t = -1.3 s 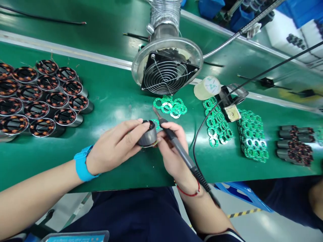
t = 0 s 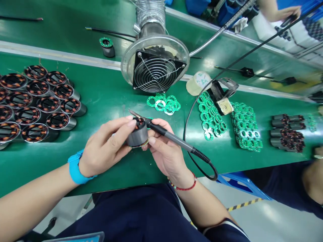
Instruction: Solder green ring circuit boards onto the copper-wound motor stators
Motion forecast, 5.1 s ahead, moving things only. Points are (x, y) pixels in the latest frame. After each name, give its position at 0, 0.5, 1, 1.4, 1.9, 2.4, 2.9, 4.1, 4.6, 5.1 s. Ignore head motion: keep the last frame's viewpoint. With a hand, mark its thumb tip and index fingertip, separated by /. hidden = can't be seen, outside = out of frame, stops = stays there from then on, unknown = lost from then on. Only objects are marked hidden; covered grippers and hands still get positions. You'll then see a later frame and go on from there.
soldering iron: (167, 134) (155, 146) (165, 145) (167, 137) (166, 143) (167, 138) (155, 147) (192, 136) (185, 136) (166, 141)
motor stator with green ring board: (137, 135) (136, 140) (136, 137) (134, 132) (132, 142) (129, 136) (132, 147) (102, 35) (77, 31) (77, 31)
copper-wound motor stator: (73, 108) (73, 108) (73, 108) (73, 108) (73, 108) (73, 108) (73, 108) hidden (71, 106) (119, 126)
copper-wound motor stator: (60, 122) (60, 122) (60, 122) (60, 122) (60, 122) (60, 122) (60, 122) hidden hidden (99, 122)
left hand: (128, 137)/(142, 121) (137, 136)/(141, 125) (140, 140)/(146, 131) (131, 137)/(140, 118) (136, 138)/(143, 136) (133, 139)/(138, 130) (136, 143)/(142, 136) (117, 21)/(112, 48) (77, 113)/(73, 113) (115, 131)/(122, 128)
right hand: (146, 138)/(153, 124) (134, 152)/(141, 128) (151, 135)/(146, 130) (147, 135)/(152, 124) (147, 139)/(148, 126) (143, 138)/(150, 121) (133, 163)/(140, 129) (182, 125)/(181, 119) (173, 127)/(172, 121) (153, 138)/(153, 127)

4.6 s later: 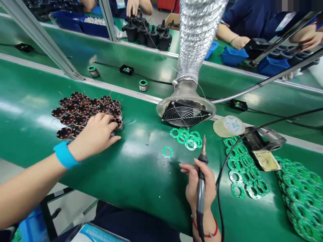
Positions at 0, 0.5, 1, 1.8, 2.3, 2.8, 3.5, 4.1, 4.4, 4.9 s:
soldering iron: (201, 182) (180, 178) (178, 180) (177, 162) (195, 195) (192, 193) (172, 179) (180, 177) (172, 169) (163, 171)
copper-wound motor stator: (117, 124) (141, 148) (123, 134) (150, 157) (150, 156) (150, 157) (150, 157) (151, 162) stops
copper-wound motor stator: hidden (130, 141) (122, 140) (111, 139) stops
green ring circuit board: (168, 152) (168, 152) (168, 152) (168, 152) (168, 152) (168, 152) (163, 154) (166, 158) (155, 164) (155, 161)
left hand: (119, 130)/(116, 129) (138, 152)/(143, 150) (128, 135)/(125, 137) (148, 159)/(153, 152) (152, 160)/(157, 150) (151, 159)/(158, 151) (152, 160)/(158, 151) (156, 170)/(158, 157) (151, 165)/(157, 157) (148, 153)/(149, 158)
right hand: (190, 167)/(190, 160) (168, 170)/(170, 160) (167, 170)/(167, 161) (165, 157)/(171, 145) (179, 180)/(177, 176) (178, 179)/(176, 175) (163, 171)/(161, 159) (168, 164)/(174, 154) (161, 162)/(161, 151) (154, 164)/(152, 152)

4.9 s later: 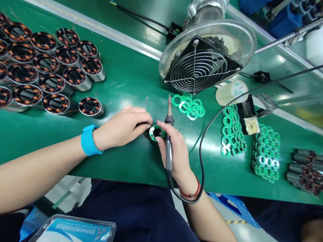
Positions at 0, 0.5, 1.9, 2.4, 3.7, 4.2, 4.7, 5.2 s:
soldering iron: (169, 143) (173, 151) (169, 141) (170, 145) (171, 143) (169, 150) (201, 173) (181, 148)
left hand: (149, 124)/(149, 129) (152, 126)/(150, 130) (149, 129)/(147, 132) (155, 126)/(155, 129) (150, 129)/(151, 129) (156, 129)/(153, 132) (149, 127)/(149, 131) (149, 127)/(149, 131)
right hand: (157, 135)/(155, 122) (161, 138)/(158, 128) (156, 138)/(155, 122) (156, 140)/(156, 126) (161, 138)/(158, 120) (157, 142)/(155, 132) (184, 161)/(175, 153) (166, 141)/(175, 123)

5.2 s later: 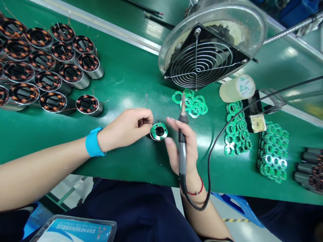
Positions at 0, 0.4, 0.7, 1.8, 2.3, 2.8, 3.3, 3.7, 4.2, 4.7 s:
soldering iron: (182, 147) (177, 141) (195, 154) (198, 149) (204, 151) (218, 167) (215, 159) (194, 155) (207, 154) (234, 192)
copper-wound motor stator: (158, 132) (160, 134) (163, 139) (164, 141) (176, 146) (202, 168) (217, 163) (181, 139) (173, 157) hidden
green ring circuit board: (159, 131) (160, 134) (164, 139) (165, 143) (182, 160) (207, 177) (223, 165) (186, 149) (177, 164) hidden
left hand: (148, 125)/(149, 129) (160, 133)/(161, 129) (164, 136)/(167, 133) (159, 140)/(164, 137) (153, 142)/(176, 132) (175, 154)/(174, 139) (182, 149)/(183, 148) (160, 139)/(164, 123) (163, 152)/(165, 138) (189, 177)/(166, 174)
right hand: (166, 140)/(175, 121) (154, 140)/(167, 123) (174, 141)/(180, 132) (172, 136)/(176, 125) (174, 140)/(183, 127) (191, 155)/(206, 138) (175, 161)/(215, 135) (180, 142)/(178, 135) (173, 147)/(183, 125) (202, 214)/(202, 176)

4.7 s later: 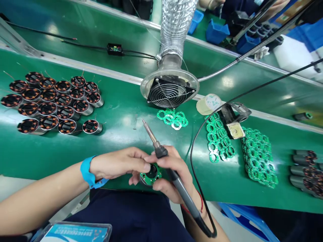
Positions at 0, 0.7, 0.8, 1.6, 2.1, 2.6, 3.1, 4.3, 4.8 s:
soldering iron: (173, 173) (200, 151) (201, 152) (186, 138) (160, 146) (176, 168) (180, 168) (164, 163) (163, 156)
copper-wound motor stator: (150, 173) (135, 63) (133, 64) (109, 69) (109, 69) (109, 69) hidden hidden hidden
copper-wound motor stator: (92, 127) (92, 127) (92, 127) (107, 139) (133, 157) (135, 141) (137, 138) (139, 139) (136, 139)
green ring circuit board: (151, 173) (136, 61) (134, 61) (108, 66) (108, 66) (108, 66) hidden hidden hidden
green ring circuit board: hidden hidden hidden (183, 125) (152, 140) stops
left hand: (156, 172)/(146, 174) (140, 65)/(137, 67) (138, 63)/(134, 64) (115, 136)/(111, 128) (131, 162)/(137, 153) (136, 145)/(144, 137) (141, 142)/(145, 130) (142, 142)/(146, 134) (142, 142)/(142, 132)
right hand: (156, 189)/(154, 165) (191, 140)/(194, 133) (192, 140)/(195, 134) (177, 134)/(183, 125) (153, 146)/(151, 136) (163, 156)/(163, 146) (166, 159)/(164, 153) (156, 154)/(152, 141) (152, 148)/(156, 137)

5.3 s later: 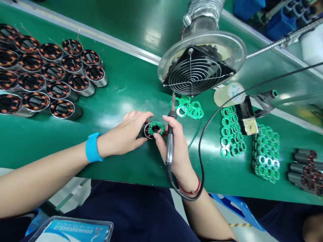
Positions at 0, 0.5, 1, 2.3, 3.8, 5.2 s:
soldering iron: (170, 138) (164, 140) (168, 149) (165, 137) (187, 155) (185, 150)
copper-wound motor stator: (147, 130) (149, 131) (150, 132) (153, 130) stops
left hand: (144, 134)/(153, 118) (146, 122)/(146, 124) (149, 124)/(148, 128) (141, 128)/(146, 124) (144, 126)/(144, 128) (148, 127)/(146, 129)
right hand: (157, 132)/(160, 117) (148, 137)/(150, 119) (156, 136)/(153, 126) (151, 134)/(151, 120) (173, 146)/(175, 130) (172, 141)/(176, 124)

